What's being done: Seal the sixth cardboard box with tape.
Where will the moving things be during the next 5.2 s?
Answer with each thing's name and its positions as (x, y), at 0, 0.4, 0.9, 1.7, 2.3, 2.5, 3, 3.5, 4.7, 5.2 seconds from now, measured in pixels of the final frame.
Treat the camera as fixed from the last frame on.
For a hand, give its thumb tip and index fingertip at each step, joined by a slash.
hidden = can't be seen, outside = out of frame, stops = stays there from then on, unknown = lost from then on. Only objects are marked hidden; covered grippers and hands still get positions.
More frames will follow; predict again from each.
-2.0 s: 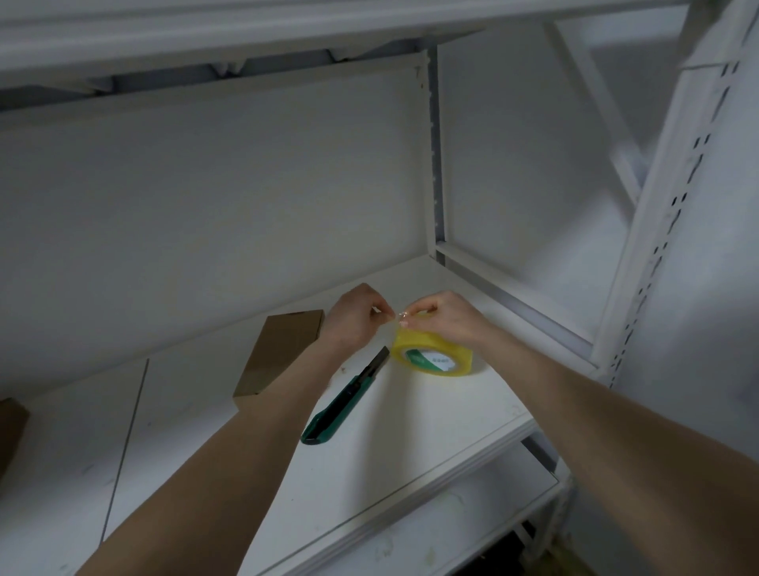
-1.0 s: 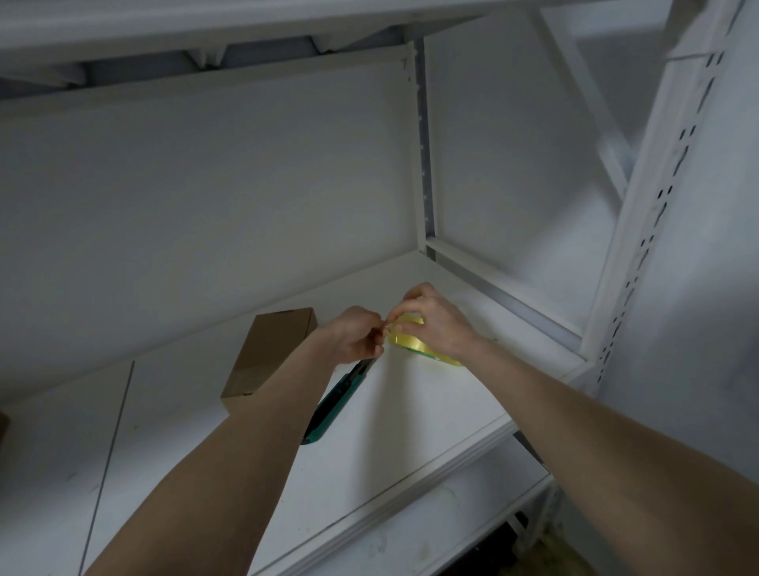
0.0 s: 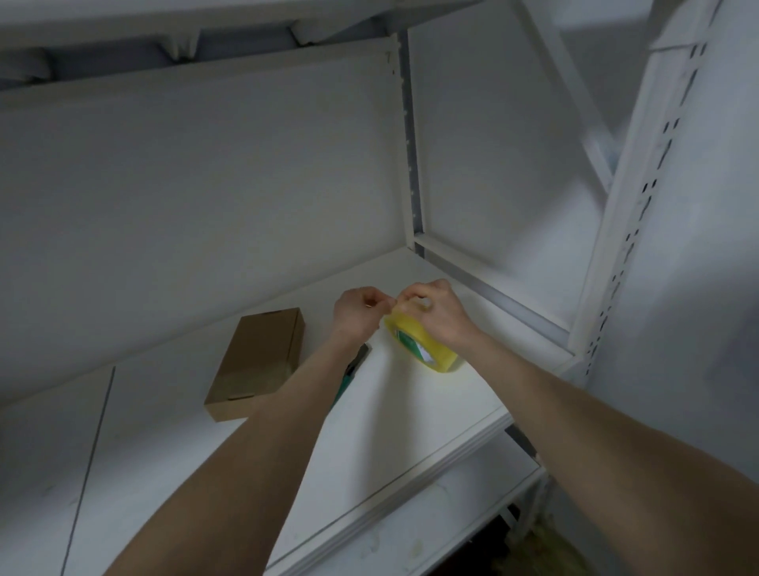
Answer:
yellow tape roll: (421, 340) (427, 334) (453, 313) (457, 325) stops
green and black utility knife: (345, 382) (345, 382) (345, 382) (377, 372) (370, 370) stops
small cardboard box with label: (255, 362) (255, 362) (255, 362) (255, 362) (252, 357) (249, 362) (225, 305) (240, 339) (260, 390) (260, 390)
left hand: (388, 302)/(393, 305) (400, 292)/(406, 297) (366, 352)/(347, 325) (365, 351)/(353, 347) (252, 390)/(229, 373) (239, 386)/(225, 384) (253, 362)/(223, 309) (221, 353)/(227, 355) (208, 402)/(194, 388) (204, 396)/(194, 391)
right hand: (398, 306)/(394, 302) (409, 317)/(424, 281) (420, 327)/(427, 288) (388, 320)/(394, 298) (255, 384)/(283, 350) (262, 383)/(298, 354) (233, 304)/(218, 336) (257, 341)/(263, 344) (228, 391)/(249, 352) (231, 389)/(250, 355)

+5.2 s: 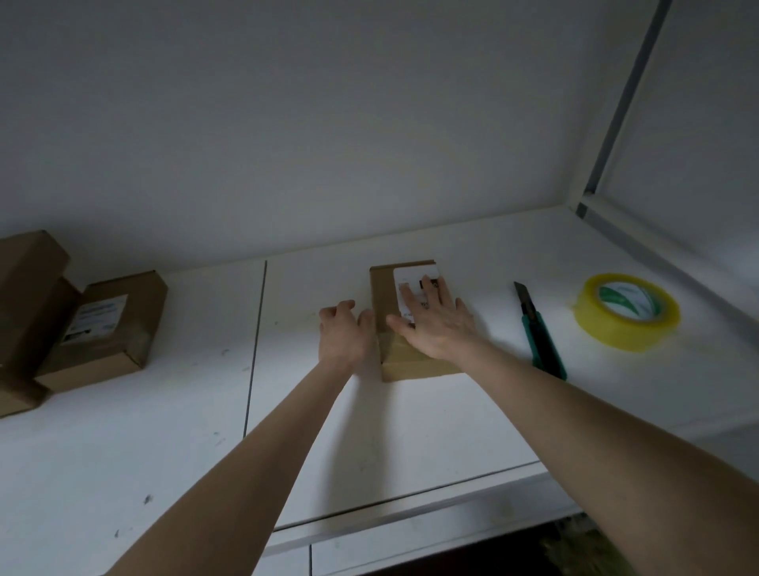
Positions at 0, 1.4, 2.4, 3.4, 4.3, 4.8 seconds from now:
green and black utility knife: (538, 335) (538, 335) (538, 335) (538, 335) (544, 315) (550, 303)
small cardboard box with label: (415, 321) (421, 318) (170, 276) (118, 298) stops
left hand: (365, 310)/(350, 303) (376, 313)/(356, 316) (98, 290)/(96, 270) (323, 281)/(326, 255) (530, 321)/(541, 333) (566, 365)/(565, 359)
right hand: (390, 311)/(404, 282) (443, 291)/(476, 299) (153, 306)/(159, 289) (362, 278)/(374, 259) (535, 319)/(535, 315) (547, 289)/(530, 302)

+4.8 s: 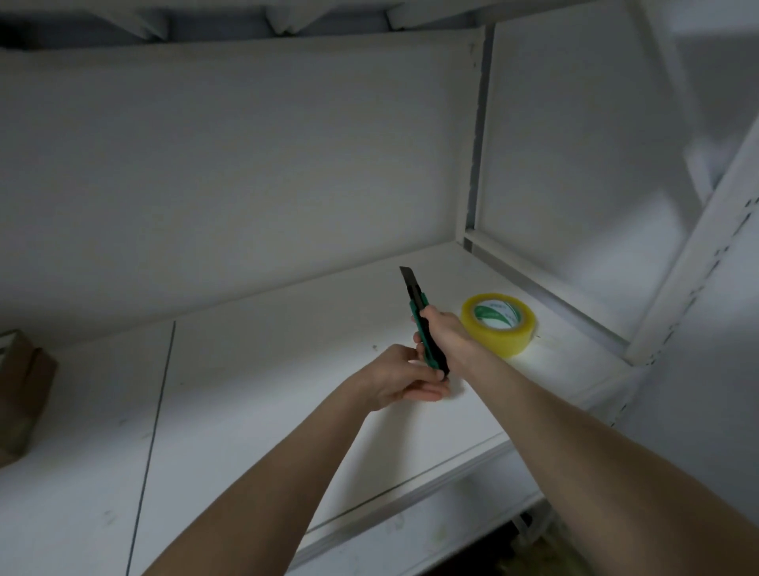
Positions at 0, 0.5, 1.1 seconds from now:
left hand: (442, 377)/(442, 372) (442, 347)/(402, 322) (406, 347)/(374, 333)
right hand: (424, 314)/(414, 327) (422, 305)/(411, 327) (443, 323)/(432, 324)

